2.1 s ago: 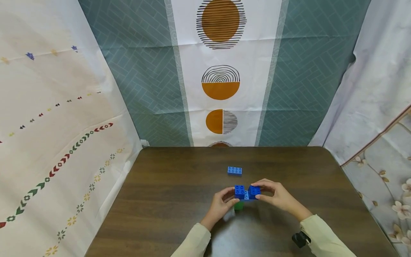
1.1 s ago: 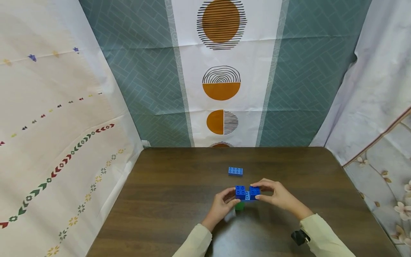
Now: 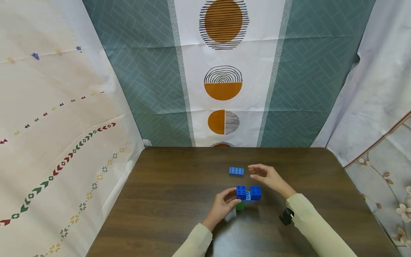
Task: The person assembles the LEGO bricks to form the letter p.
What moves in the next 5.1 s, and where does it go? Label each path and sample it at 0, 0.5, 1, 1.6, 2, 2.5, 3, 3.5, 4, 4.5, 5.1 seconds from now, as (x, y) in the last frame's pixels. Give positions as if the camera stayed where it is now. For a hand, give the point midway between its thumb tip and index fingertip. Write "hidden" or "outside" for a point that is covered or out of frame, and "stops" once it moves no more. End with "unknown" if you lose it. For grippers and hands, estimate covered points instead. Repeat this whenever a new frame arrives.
light blue 2x4 LEGO brick: (236, 171) (236, 171) (236, 171) (237, 171) (237, 172) (239, 170) (241, 168) (242, 168) (242, 171) (244, 174) (247, 179)
right hand: (248, 172) (244, 169) (241, 168) (238, 172) (239, 173) (242, 170) (243, 169) (244, 169) (246, 171) (247, 175) (250, 180)

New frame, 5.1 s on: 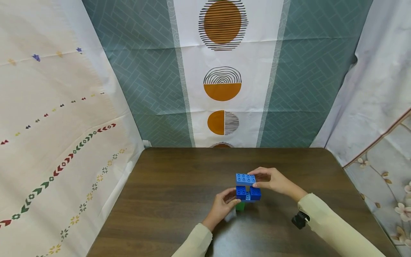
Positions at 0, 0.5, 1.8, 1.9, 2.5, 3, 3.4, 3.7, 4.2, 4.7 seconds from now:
light blue 2x4 LEGO brick: (246, 179) (247, 185) stops
right hand: (249, 180) (250, 185) (247, 189) (247, 189) (247, 189) (242, 189) (242, 189) (241, 189) (241, 189) (246, 188)

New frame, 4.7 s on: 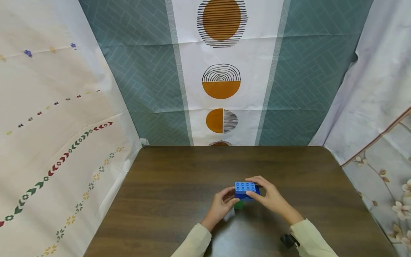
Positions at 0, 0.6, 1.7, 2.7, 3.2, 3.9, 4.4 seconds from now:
light blue 2x4 LEGO brick: (245, 187) (245, 188) (241, 177) (234, 171) (234, 172) stops
blue and green LEGO assembly: (243, 198) (243, 198) (241, 193) (234, 188) stops
left hand: (236, 194) (236, 194) (232, 186) (224, 181) (225, 182) stops
right hand: (245, 187) (255, 191) (253, 182) (245, 178) (243, 181) stops

